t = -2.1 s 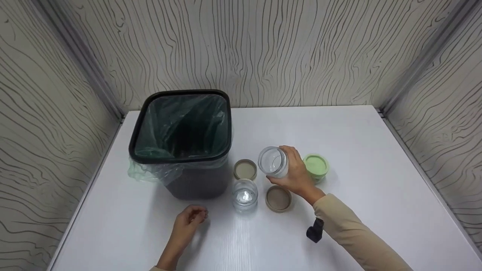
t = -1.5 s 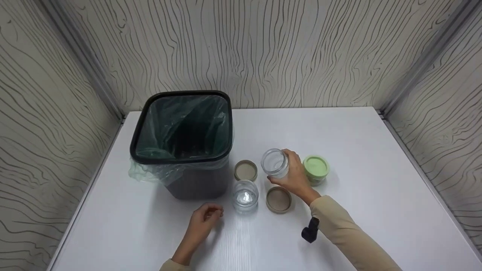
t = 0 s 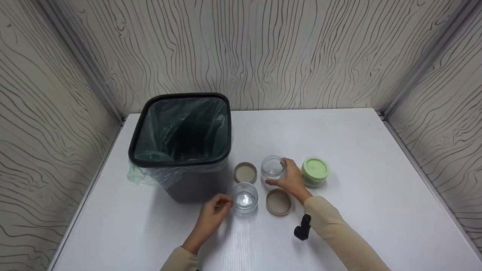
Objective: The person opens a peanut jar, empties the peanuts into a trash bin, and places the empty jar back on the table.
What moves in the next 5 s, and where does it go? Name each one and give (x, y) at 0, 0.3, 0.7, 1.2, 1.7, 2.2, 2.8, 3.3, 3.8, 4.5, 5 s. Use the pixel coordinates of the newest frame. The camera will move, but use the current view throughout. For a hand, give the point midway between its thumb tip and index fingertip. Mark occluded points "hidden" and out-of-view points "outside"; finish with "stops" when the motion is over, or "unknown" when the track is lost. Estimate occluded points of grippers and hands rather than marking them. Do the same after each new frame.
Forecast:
left hand: (238, 209) (238, 208) (238, 208) (239, 209) (240, 206) (243, 201) (248, 197) stops
right hand: (280, 176) (280, 177) (280, 177) (282, 178) (293, 185) (305, 191) (315, 191) (325, 186) (320, 179) stops

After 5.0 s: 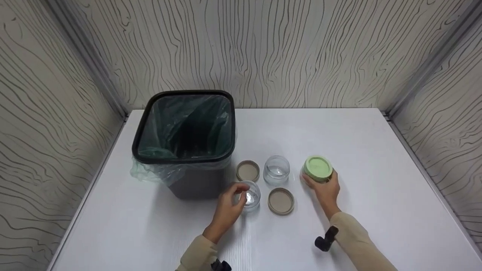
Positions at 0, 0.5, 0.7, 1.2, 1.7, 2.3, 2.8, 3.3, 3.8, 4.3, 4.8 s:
clear peanut jar: (317, 178) (316, 177) (316, 178) (314, 178) (305, 177) (293, 179) (285, 182) (279, 185) (272, 191) (269, 193) (266, 193)
green jar lid: (319, 167) (319, 168) (321, 170) (321, 171) (314, 171) (302, 173) (293, 177) (286, 180) (279, 184) (276, 186) (274, 187)
left hand: (253, 197) (254, 195) (255, 194) (259, 193) (260, 193) (266, 195) (270, 196) (273, 197) stops
right hand: (323, 178) (322, 179) (324, 180) (323, 182) (315, 181) (303, 182) (295, 186) (288, 189) (282, 194) (279, 195) (276, 197)

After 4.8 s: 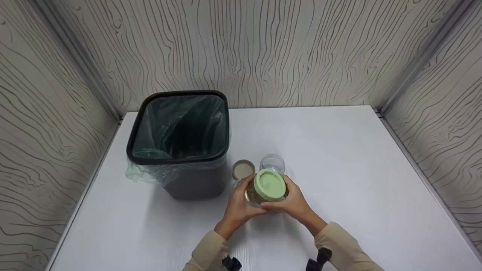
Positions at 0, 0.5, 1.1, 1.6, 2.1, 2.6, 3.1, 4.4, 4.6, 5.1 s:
right hand: (272, 195) (274, 192) (272, 192) (272, 195) (274, 195) (273, 191) (275, 186) stops

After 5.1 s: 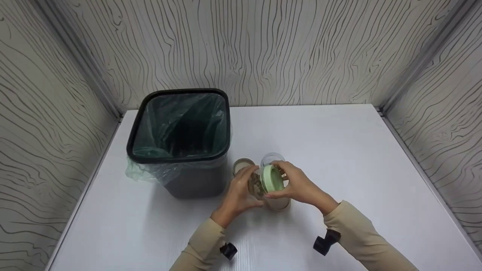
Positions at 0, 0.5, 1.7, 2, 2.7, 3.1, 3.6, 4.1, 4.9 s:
green jar lid: (273, 178) (275, 180) (281, 174) (284, 172) (288, 171) (291, 169) (295, 167) (302, 163) (307, 163)
right hand: (273, 186) (276, 187) (282, 182) (286, 180) (288, 178) (290, 177) (295, 173) (302, 170) (307, 169)

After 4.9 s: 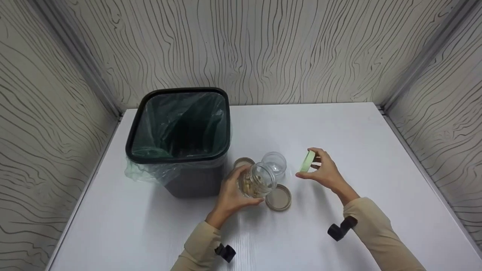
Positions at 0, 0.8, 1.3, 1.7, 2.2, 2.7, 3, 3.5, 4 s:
right hand: (308, 168) (309, 167) (312, 169) (313, 171) (312, 174) (313, 174) stops

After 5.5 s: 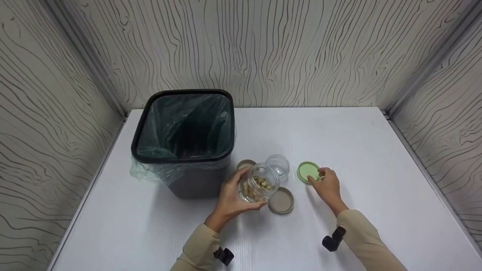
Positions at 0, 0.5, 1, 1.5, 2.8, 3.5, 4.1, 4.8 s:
clear peanut jar: (258, 184) (257, 182) (257, 181) (260, 179) (262, 174) (255, 164) (233, 145) (214, 135)
left hand: (264, 191) (263, 190) (264, 189) (267, 188) (268, 182) (261, 171) (239, 153) (222, 142)
right hand: (320, 181) (314, 181) (304, 179) (291, 184) (275, 176) (269, 180) (263, 184) (251, 177)

